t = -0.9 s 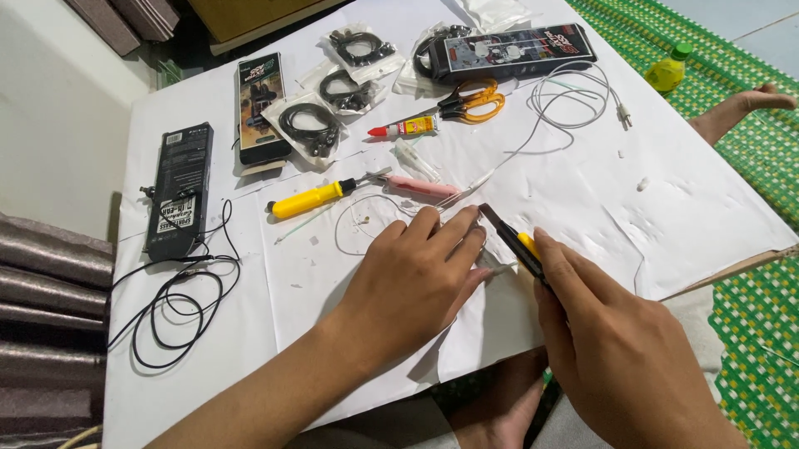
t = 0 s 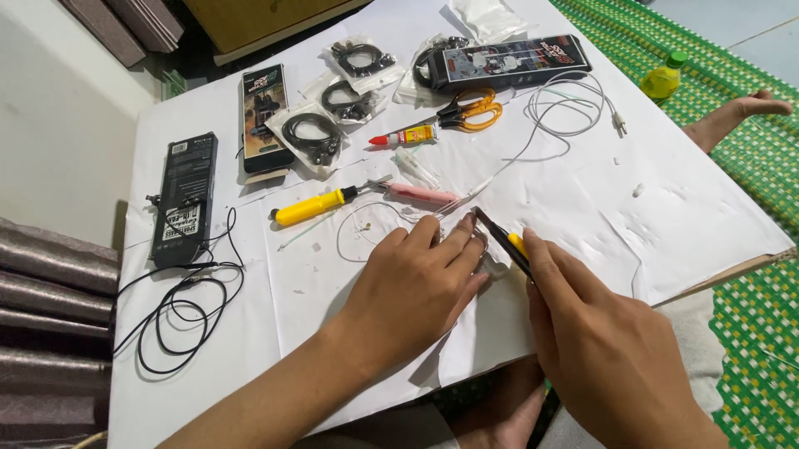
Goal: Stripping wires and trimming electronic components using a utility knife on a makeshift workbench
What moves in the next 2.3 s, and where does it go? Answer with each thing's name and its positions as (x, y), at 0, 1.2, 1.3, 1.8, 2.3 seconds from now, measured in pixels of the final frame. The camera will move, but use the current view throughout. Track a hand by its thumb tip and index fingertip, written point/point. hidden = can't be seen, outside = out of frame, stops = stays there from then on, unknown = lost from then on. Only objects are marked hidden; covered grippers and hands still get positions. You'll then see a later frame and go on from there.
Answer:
left hand: (485, 278)/(479, 237) (481, 264)/(475, 249) (481, 269)/(475, 245) (487, 273)/(479, 242) (490, 274)/(475, 255)

